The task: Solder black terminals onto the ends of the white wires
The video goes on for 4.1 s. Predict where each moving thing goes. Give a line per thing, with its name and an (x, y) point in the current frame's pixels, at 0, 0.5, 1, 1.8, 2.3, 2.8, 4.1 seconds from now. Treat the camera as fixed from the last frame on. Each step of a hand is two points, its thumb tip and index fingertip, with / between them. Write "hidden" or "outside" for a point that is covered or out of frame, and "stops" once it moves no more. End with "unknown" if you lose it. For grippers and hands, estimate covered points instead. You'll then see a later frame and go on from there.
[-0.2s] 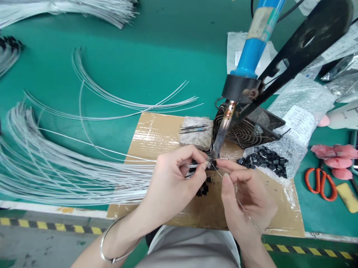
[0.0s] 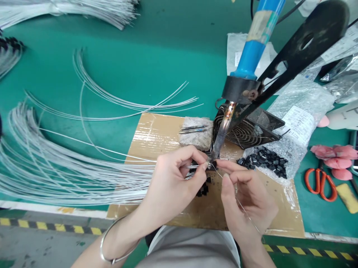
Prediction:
thin silver solder wire: (240, 203) (241, 204) (240, 204) (239, 202) (238, 200) (256, 197) (278, 197)
small bunch of white wires: (123, 155) (124, 155) (124, 155) (124, 158) (127, 157) (124, 164) hidden
small black terminal: (213, 165) (214, 165) (213, 166) (212, 166) (211, 164) (199, 166) hidden
small bunch of white wires: (109, 119) (109, 119) (109, 119) (109, 119) (109, 119) (109, 119) (61, 109)
left hand: (204, 165)/(206, 171) (205, 164)/(206, 170) (204, 166)/(205, 173) (205, 165)/(203, 171) (205, 163)/(204, 168) (187, 173)/(197, 177) (128, 47)/(132, 60)
right hand: (224, 176)/(225, 186) (224, 175)/(225, 186) (222, 174)/(224, 185) (221, 178)/(223, 187) (221, 176)/(223, 186) (239, 172)/(239, 183) (263, 171)/(264, 181)

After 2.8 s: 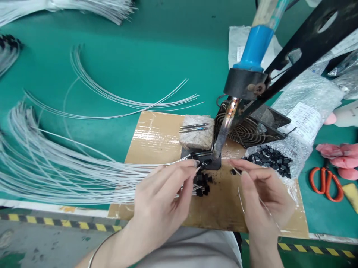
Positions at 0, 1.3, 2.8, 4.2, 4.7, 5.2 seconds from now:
thin silver solder wire: (260, 198) (282, 197) (276, 195) (230, 209) (232, 212) (237, 202)
small bunch of white wires: (109, 118) (53, 107) (105, 156) (99, 156) (114, 161) (115, 159)
left hand: (187, 173)/(197, 177) (123, 40)/(127, 55) (182, 115)/(185, 121) (188, 194)/(181, 209) (192, 188)/(200, 195) (205, 178)/(199, 188)
right hand: (241, 172)/(241, 184) (266, 170)/(267, 180) (259, 170)/(261, 181) (193, 197)/(200, 204) (204, 188)/(205, 204) (216, 179)/(208, 181)

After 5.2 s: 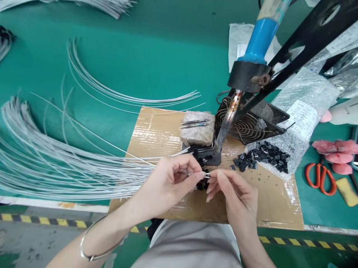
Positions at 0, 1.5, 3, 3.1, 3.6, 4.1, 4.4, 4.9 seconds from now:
thin silver solder wire: (237, 194) (237, 191) (237, 193) (236, 192) (237, 192) (237, 189) (286, 198) (280, 206)
small bunch of white wires: (120, 150) (118, 151) (115, 151) (115, 151) (114, 151) stops
left hand: (206, 173)/(200, 182) (205, 174)/(205, 185) (205, 174)/(204, 185) (204, 174)/(205, 185) (205, 173)/(205, 183) (203, 171)/(205, 182) (202, 171)/(204, 175) (203, 174)/(207, 179)
right hand: (217, 173)/(209, 176) (214, 176)/(210, 179) (213, 176)/(210, 178) (214, 176)/(211, 178) (215, 174)/(210, 179) (214, 176)/(210, 176) (269, 164)/(258, 163) (254, 172)/(255, 171)

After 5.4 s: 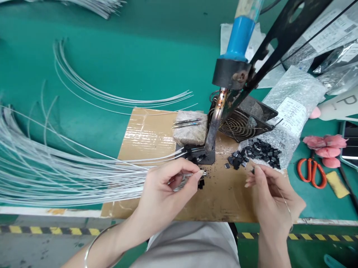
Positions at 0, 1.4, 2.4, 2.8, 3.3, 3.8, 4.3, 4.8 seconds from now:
thin silver solder wire: (280, 194) (239, 186) (241, 196) (238, 187) stops
small bunch of white wires: (103, 156) (109, 152) (111, 151) (112, 147) (113, 145) (113, 145) (110, 145) (108, 144)
small black terminal: (252, 171) (207, 171) (208, 163) (207, 157) stops
left hand: (196, 173)/(200, 179) (200, 172)/(203, 181) (202, 162)/(202, 168) (201, 156)/(202, 162) (200, 153)/(201, 159) stops
right hand: (255, 168)/(256, 166) (210, 171)/(207, 168) (224, 173)/(223, 184) (218, 169)/(222, 178) (219, 165)/(222, 175) stops

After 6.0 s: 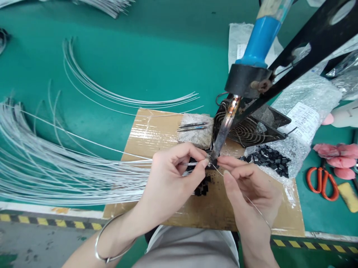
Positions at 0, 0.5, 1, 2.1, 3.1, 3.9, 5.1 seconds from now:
thin silver solder wire: (247, 197) (246, 197) (245, 198) (244, 199) (242, 199) stops
right hand: (224, 170)/(228, 184) (224, 170)/(228, 183) (224, 170)/(227, 184) (224, 170)/(225, 183) (222, 171)/(223, 183) (218, 173)/(220, 182) (219, 174)/(219, 181)

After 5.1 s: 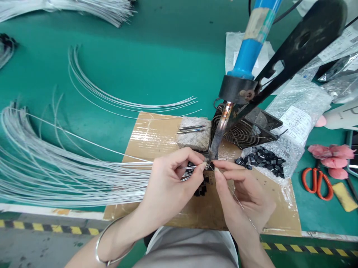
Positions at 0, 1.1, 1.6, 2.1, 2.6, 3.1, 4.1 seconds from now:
thin silver solder wire: (235, 199) (267, 197) (281, 194) (280, 193) (276, 197) (274, 195) (226, 212)
small bunch of white wires: (112, 152) (101, 158) hidden hidden hidden hidden hidden
small black terminal: (211, 166) (196, 168) hidden hidden hidden hidden hidden
small bunch of white wires: hidden hidden (106, 105) (101, 104) (101, 124) (118, 117) (106, 150)
left hand: (203, 164)/(205, 172) (182, 176)/(190, 179) (171, 118)/(169, 108) (159, 88)/(158, 94) (156, 111)/(160, 117) (176, 113)/(178, 117) (156, 187)/(148, 200)
right hand: (216, 174)/(216, 180) (246, 170)/(248, 181) (262, 168)/(266, 176) (261, 168)/(264, 176) (256, 169)/(259, 177) (254, 169)/(258, 177) (205, 203)/(203, 205)

